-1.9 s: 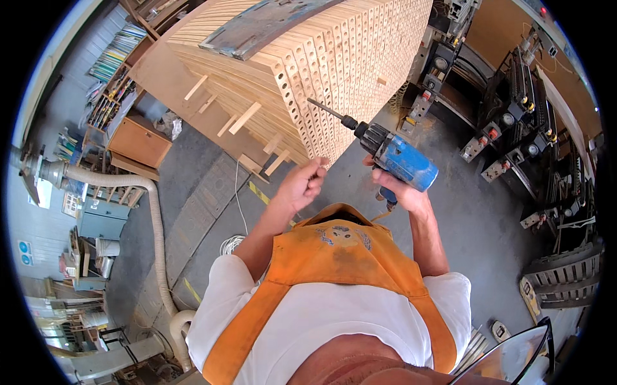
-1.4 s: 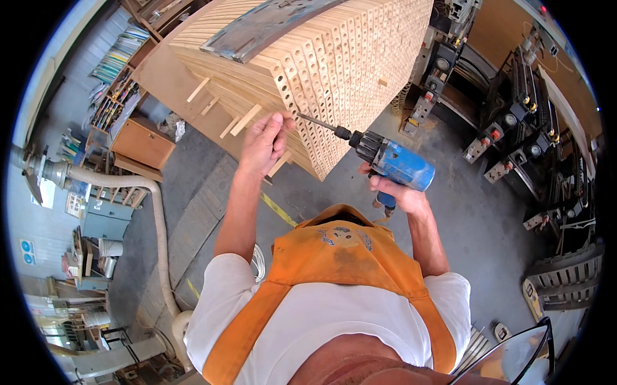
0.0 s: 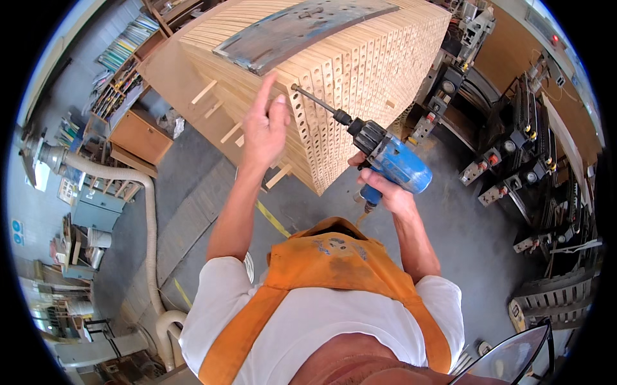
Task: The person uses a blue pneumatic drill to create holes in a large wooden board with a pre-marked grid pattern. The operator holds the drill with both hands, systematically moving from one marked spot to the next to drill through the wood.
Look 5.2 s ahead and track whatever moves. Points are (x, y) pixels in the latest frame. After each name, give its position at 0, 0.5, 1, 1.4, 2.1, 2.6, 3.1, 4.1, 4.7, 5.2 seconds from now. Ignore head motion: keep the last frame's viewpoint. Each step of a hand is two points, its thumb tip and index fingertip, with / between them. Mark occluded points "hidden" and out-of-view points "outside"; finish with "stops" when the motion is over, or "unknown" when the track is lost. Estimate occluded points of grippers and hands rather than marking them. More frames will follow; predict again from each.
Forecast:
blue pneumatic drill: (390, 159) (391, 160) (390, 158) (399, 177) (419, 176) (416, 170) (405, 146) (400, 150) (403, 168) (413, 175)
left hand: (280, 98)/(275, 79) (283, 98)/(277, 77) (282, 98)/(276, 77) (265, 99)/(269, 88) (306, 117)/(320, 121) (316, 102)/(330, 106) (309, 90)/(323, 85) (326, 156)/(338, 160) (301, 109)/(311, 109) (315, 105)/(328, 111)
right hand: (364, 172)/(362, 156) (363, 174)/(366, 155) (364, 175)/(364, 151) (373, 187)/(377, 168) (397, 196)/(394, 175) (392, 186)/(390, 164) (377, 162)/(374, 143) (372, 164)/(374, 149) (380, 180)/(380, 163) (388, 189)/(389, 165)

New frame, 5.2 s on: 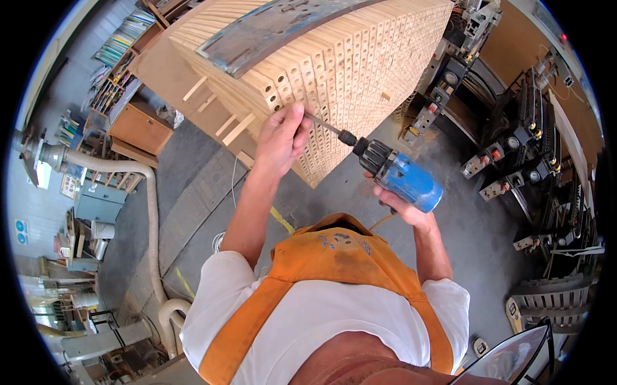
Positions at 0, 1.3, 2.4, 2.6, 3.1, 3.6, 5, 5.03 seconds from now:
blue pneumatic drill: (401, 176) (390, 178) (381, 167) (382, 167) (376, 165) (397, 183) (371, 172) (371, 171)
left hand: (296, 104)/(311, 109) (314, 160)/(326, 166) (291, 107)/(306, 99) (311, 131)/(324, 132) (312, 153)/(323, 154) (287, 130)/(301, 138) (316, 164)/(327, 166) (315, 164)/(326, 165)
right hand: (375, 190)/(376, 165) (365, 188)/(369, 169) (352, 180)/(352, 160) (353, 180)/(355, 163) (352, 179)/(353, 160) (375, 200)/(374, 181) (346, 185)/(349, 172) (345, 184)/(349, 172)

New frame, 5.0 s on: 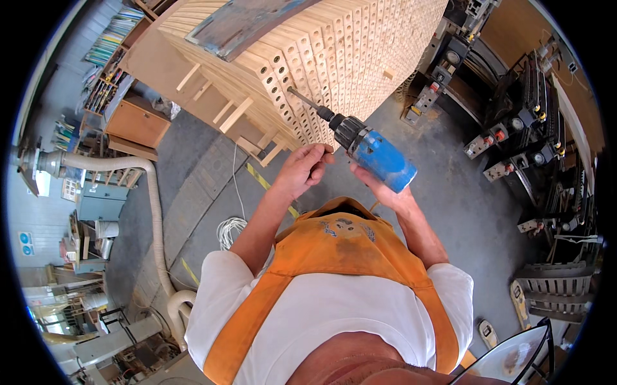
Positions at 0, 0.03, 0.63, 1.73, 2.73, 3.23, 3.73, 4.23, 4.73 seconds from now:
blue pneumatic drill: (378, 155) (378, 154) (401, 169) (380, 164) (372, 175) (389, 178) (374, 172) (372, 167) (371, 160)
left hand: (320, 148)/(331, 149) (318, 147)/(330, 148) (294, 118)/(309, 122) (317, 140)/(325, 129) (294, 122)/(306, 123) (302, 113)/(314, 120) (300, 111)/(315, 108) (320, 176)/(328, 178) (318, 156)/(326, 155)
right hand: (352, 169)/(355, 155) (351, 168)/(355, 155) (379, 188)/(376, 165) (354, 175)/(355, 159) (354, 179)/(357, 162) (367, 190)/(366, 174) (349, 181)/(348, 166) (348, 178)/(351, 166) (352, 174)/(351, 158)

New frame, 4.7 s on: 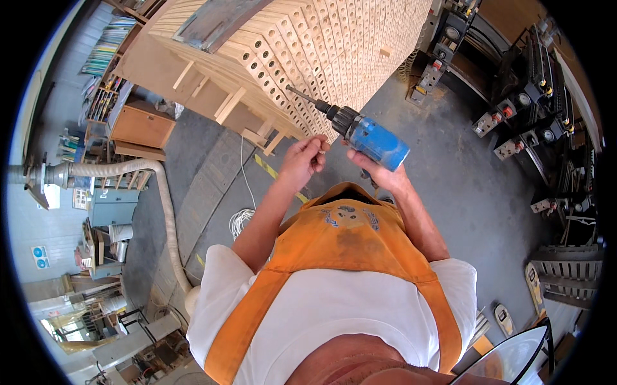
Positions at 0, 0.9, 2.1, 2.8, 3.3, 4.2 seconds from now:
blue pneumatic drill: (371, 140) (373, 150) (374, 154) (381, 147) (376, 140) (404, 145)
left hand: (317, 140)/(326, 138) (295, 99)/(308, 98) (292, 111)/(304, 108) (305, 93)/(315, 90) (314, 126)/(324, 132) (305, 105)/(316, 107)
right hand: (352, 155)/(350, 139) (351, 161)/(350, 147) (358, 164)/(360, 148) (359, 157)/(359, 141) (356, 153)/(355, 137) (386, 160)/(382, 148)

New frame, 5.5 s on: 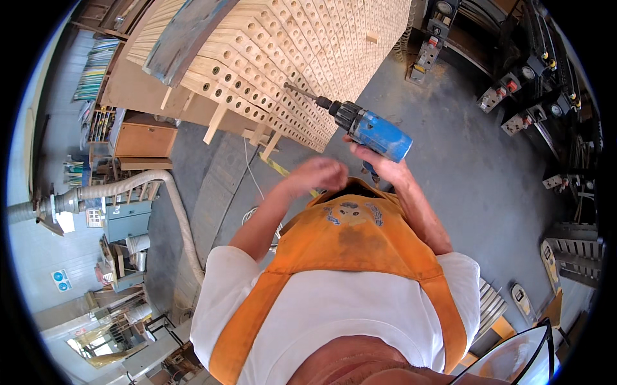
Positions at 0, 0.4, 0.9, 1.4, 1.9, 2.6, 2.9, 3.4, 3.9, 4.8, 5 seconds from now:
blue pneumatic drill: (374, 132) (374, 129) (381, 144) (411, 140) (412, 145) (411, 137) (408, 143) (390, 125) (388, 123) (399, 135) (406, 137)
handful of brass threaded inserts: hidden hidden hidden (323, 166) (310, 112) (312, 111) (308, 108) (304, 98) (316, 125) (291, 124) (292, 122)
left hand: (339, 166)/(344, 174) (353, 197)/(353, 196) (363, 188)/(367, 183) (329, 148)/(334, 157) (308, 89)/(318, 88) (312, 85)/(322, 92) (311, 79)/(321, 89) (292, 72)/(308, 67) (315, 106)/(328, 106) (289, 99)/(299, 99) (284, 93)/(300, 96)
right hand: (353, 148)/(350, 134) (354, 146)/(349, 134) (358, 155)/(361, 139) (388, 149)/(389, 134) (386, 156)/(385, 140) (387, 154)/(383, 138) (381, 159)/(378, 138) (366, 141)/(362, 125) (364, 141)/(359, 126) (372, 151)/(370, 131) (382, 157)/(378, 139)

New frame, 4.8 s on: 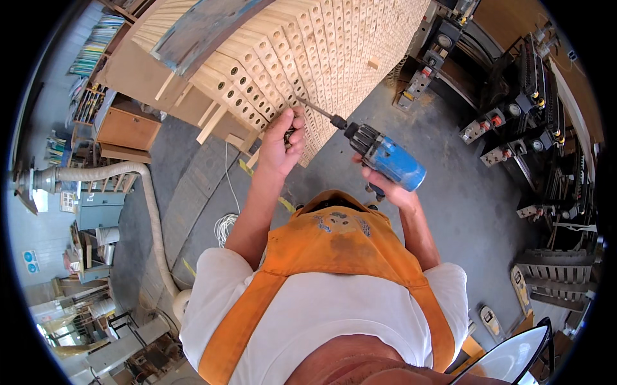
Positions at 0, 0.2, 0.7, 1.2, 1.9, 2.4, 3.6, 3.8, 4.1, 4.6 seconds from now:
blue pneumatic drill: (389, 160) (396, 163) (390, 167) (375, 153) (372, 160) (391, 167) (375, 163) (370, 161) (361, 161) (377, 172)
handful of brass threaded inserts: (288, 137) (290, 135) (302, 131) (297, 133) (289, 149) (286, 144) (288, 133) (290, 138) (299, 155) (280, 148)
left hand: (290, 112)/(300, 114) (288, 106)/(302, 111) (300, 106)/(311, 113) (294, 107)/(308, 107) (290, 129)/(303, 125) (286, 120)/(297, 119) (277, 104)/(294, 100) (284, 112)/(298, 111) (301, 137)/(309, 135) (280, 123)/(294, 121)
right hand: (363, 173)/(363, 153) (372, 179)/(370, 161) (364, 180)/(364, 160) (347, 166)/(348, 151) (348, 171)/(352, 154) (367, 185)/(366, 168) (348, 176)/(346, 160) (342, 174)/(341, 158) (336, 175)/(340, 160) (353, 184)/(357, 165)

